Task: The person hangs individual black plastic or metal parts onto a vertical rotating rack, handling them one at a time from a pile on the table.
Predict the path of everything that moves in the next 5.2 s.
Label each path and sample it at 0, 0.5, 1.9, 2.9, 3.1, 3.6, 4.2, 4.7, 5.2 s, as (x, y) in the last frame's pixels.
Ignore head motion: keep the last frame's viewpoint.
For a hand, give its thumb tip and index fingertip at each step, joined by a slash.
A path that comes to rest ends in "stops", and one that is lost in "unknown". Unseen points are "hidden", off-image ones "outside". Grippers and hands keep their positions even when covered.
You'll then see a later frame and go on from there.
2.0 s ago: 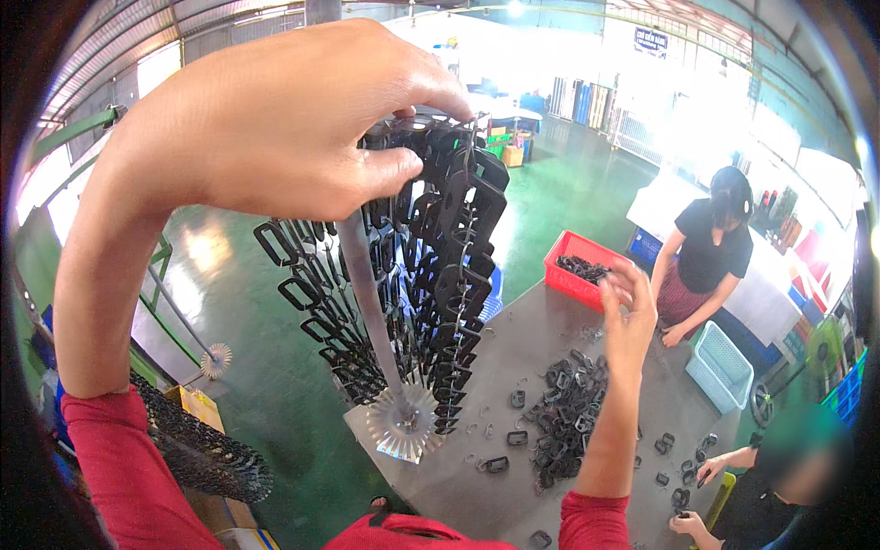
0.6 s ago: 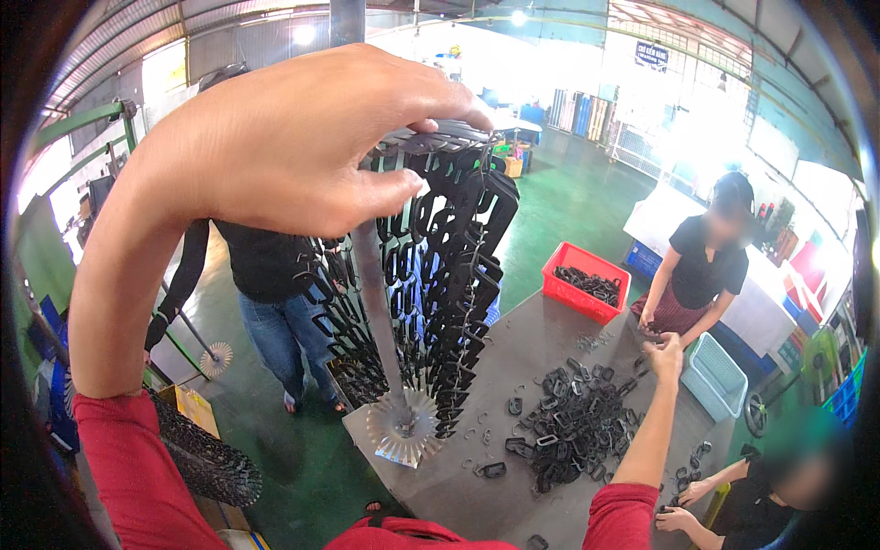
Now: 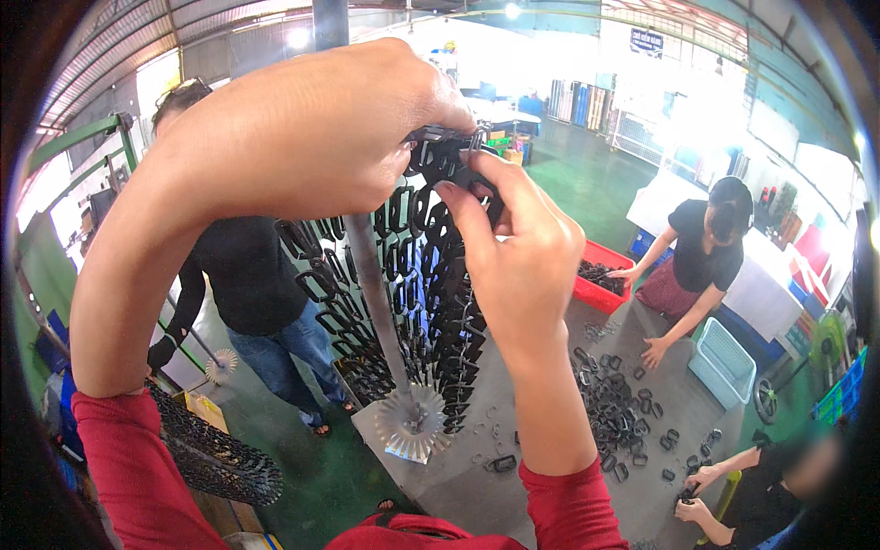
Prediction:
metal rack with spoked discs: (371, 286) (367, 289) (341, 303) (300, 301) (341, 295) (348, 286) (347, 306) (336, 294) (339, 281)
chain of black buckles: hidden hidden hidden hidden (441, 307) (436, 294) (532, 360) hidden hidden
left hand: (378, 147)/(435, 126) (385, 150)/(457, 131) (343, 131)/(427, 105) (404, 152)/(418, 119) (417, 155)/(427, 137) (377, 138)/(435, 110) (405, 150)/(443, 128) (398, 144)/(417, 126) (368, 141)/(402, 122)
right hand: (468, 190)/(477, 163) (502, 186)/(486, 176) unknown

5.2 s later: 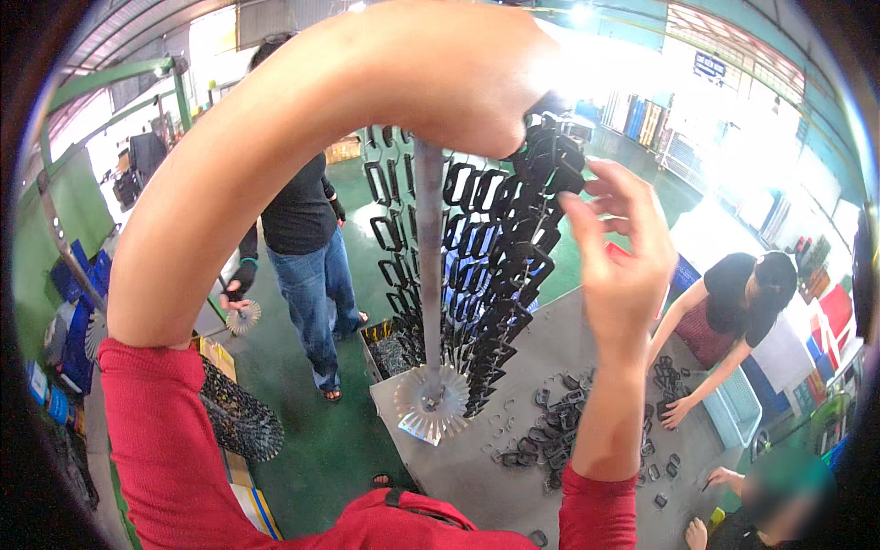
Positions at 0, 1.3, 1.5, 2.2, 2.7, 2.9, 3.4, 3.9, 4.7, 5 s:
metal rack with spoked discs: (430, 254) (424, 254) (433, 262) (439, 266) (447, 268) (449, 263) (475, 270) (466, 266) (449, 253) (466, 255)
chain of black buckles: (536, 261) (639, 393) hidden hidden hidden hidden hidden hidden hidden hidden
chain of black buckles: hidden (529, 258) (529, 258) (535, 280) (575, 328) (590, 347) hidden hidden hidden hidden
chain of black buckles: hidden hidden hidden hidden hidden (534, 266) (534, 266) (551, 287) (644, 364) hidden
left hand: (493, 119)/(519, 108) (449, 123)/(528, 110) (472, 147)/(550, 113) (483, 130)/(529, 119) (482, 132)/(536, 126) (472, 119)/(540, 113) (515, 154)/(583, 124) (513, 135)/(559, 129) (480, 113)/(558, 111) (511, 131)/(585, 108)
right hand: (571, 199)/(588, 174) (683, 313)/(684, 315) (661, 344)/(674, 335) (551, 169)/(553, 156) (635, 207)/(611, 200) (676, 241)/(664, 234) (652, 277)/(667, 260) (575, 181)/(585, 171) (695, 297)/(689, 295) (655, 355)/(667, 348)

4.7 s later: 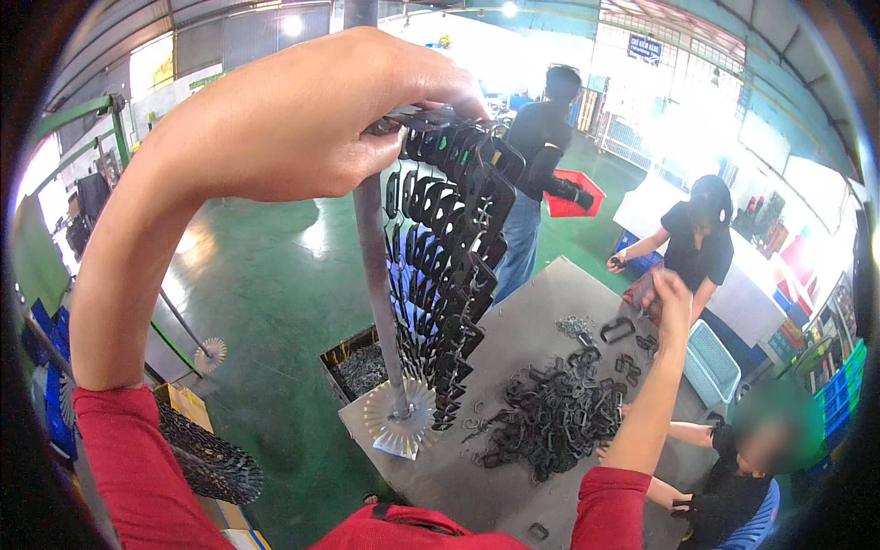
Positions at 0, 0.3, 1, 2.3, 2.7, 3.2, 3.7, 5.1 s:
metal rack with spoked discs: (374, 272) (390, 273) (386, 271) (385, 272) (371, 275) (396, 265) (398, 269) (352, 280)
chain of black buckles: (481, 261) (481, 261) (484, 285) hidden hidden hidden hidden hidden
chain of black buckles: hidden hidden hidden (478, 280) (479, 273) (581, 332) hidden hidden
left hand: (390, 124)/(474, 109) (423, 138)/(503, 101) (427, 129)/(472, 117) (402, 135)/(457, 121) (379, 136)/(428, 123) (419, 124)/(499, 111) (430, 147)/(487, 108) (412, 146)/(457, 100)
right hand: (656, 277)/(650, 276) (624, 339)/(636, 330) (489, 172)/(497, 160) (491, 175)/(507, 151) (500, 153)/(494, 141) (637, 221)/(628, 218) (616, 290)/(626, 272) (633, 304)/(643, 297)

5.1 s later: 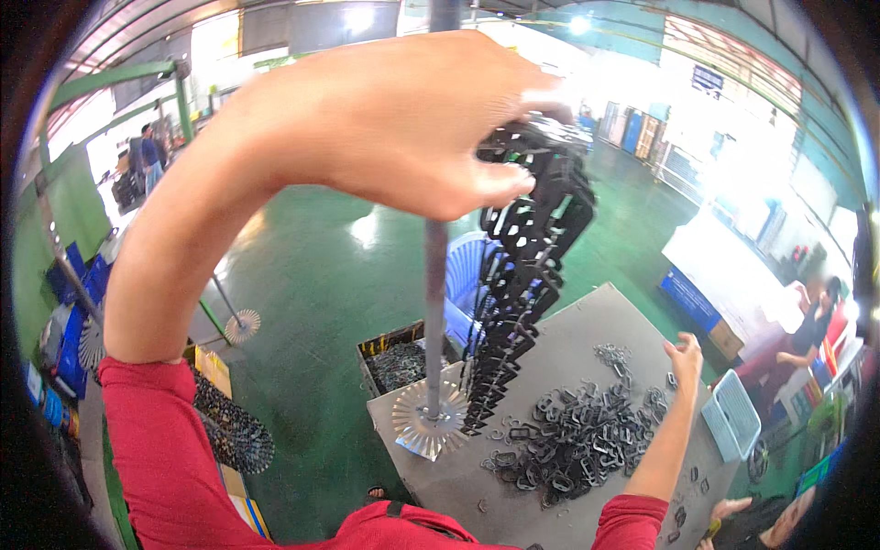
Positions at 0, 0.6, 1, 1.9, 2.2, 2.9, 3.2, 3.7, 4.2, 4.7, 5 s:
metal rack with spoked discs: (435, 282) (459, 274) (450, 267) (462, 269) (449, 272) (448, 273) (452, 272) (444, 267) (442, 270) (447, 270) (436, 269)
chain of black buckles: (539, 282) (551, 301) (597, 347) hidden hidden hidden hidden hidden hidden hidden hidden
chain of black buckles: hidden hidden (544, 276) (546, 299) (590, 343) hidden hidden hidden hidden hidden hidden
chain of black buckles: hidden hidden hidden hidden (545, 283) (545, 283) (542, 297) (599, 349) hidden hidden hidden
chain of black buckles: hidden hidden hidden hidden hidden hidden hidden (538, 270) (538, 270) (539, 291) (577, 339)
left hand: (514, 161)/(557, 124) (516, 150)/(555, 139) (498, 130)/(549, 129) (513, 148)/(550, 139) (496, 134)/(542, 126) (529, 143)/(570, 116) (498, 147)/(529, 134) (488, 118)/(551, 110) (513, 148)/(533, 118) (489, 133)/(530, 126) (478, 123)/(542, 115)
right hand: (667, 337)/(678, 332) (549, 194)/(565, 181) (657, 236)/(644, 228) (562, 194)/(574, 183) (656, 231)/(643, 220) (609, 240)/(630, 214) (563, 183)/(579, 164) (675, 244)/(668, 240) (649, 351)/(661, 336) (549, 178)/(561, 159) (654, 216)/(636, 202)

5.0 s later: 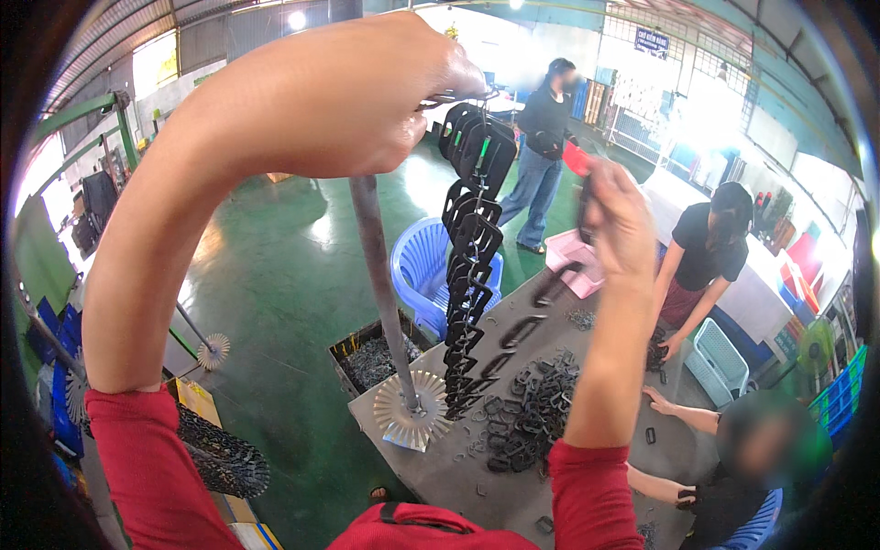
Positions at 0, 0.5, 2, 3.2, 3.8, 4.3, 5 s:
chain of black buckles: hidden hidden hidden (481, 250) (495, 259) (612, 333) hidden
left hand: (396, 103)/(465, 85) (434, 136)/(482, 84) (443, 114)/(489, 92) (418, 122)/(442, 86) (428, 113)/(474, 93) (411, 104)/(470, 84) (420, 97)/(457, 73)
right hand: (603, 174)/(583, 163) (630, 275)/(647, 255) (538, 188)/(557, 152) (605, 283)/(613, 276) (504, 137)/(496, 129) (652, 252)/(649, 245) (505, 164)/(518, 131)

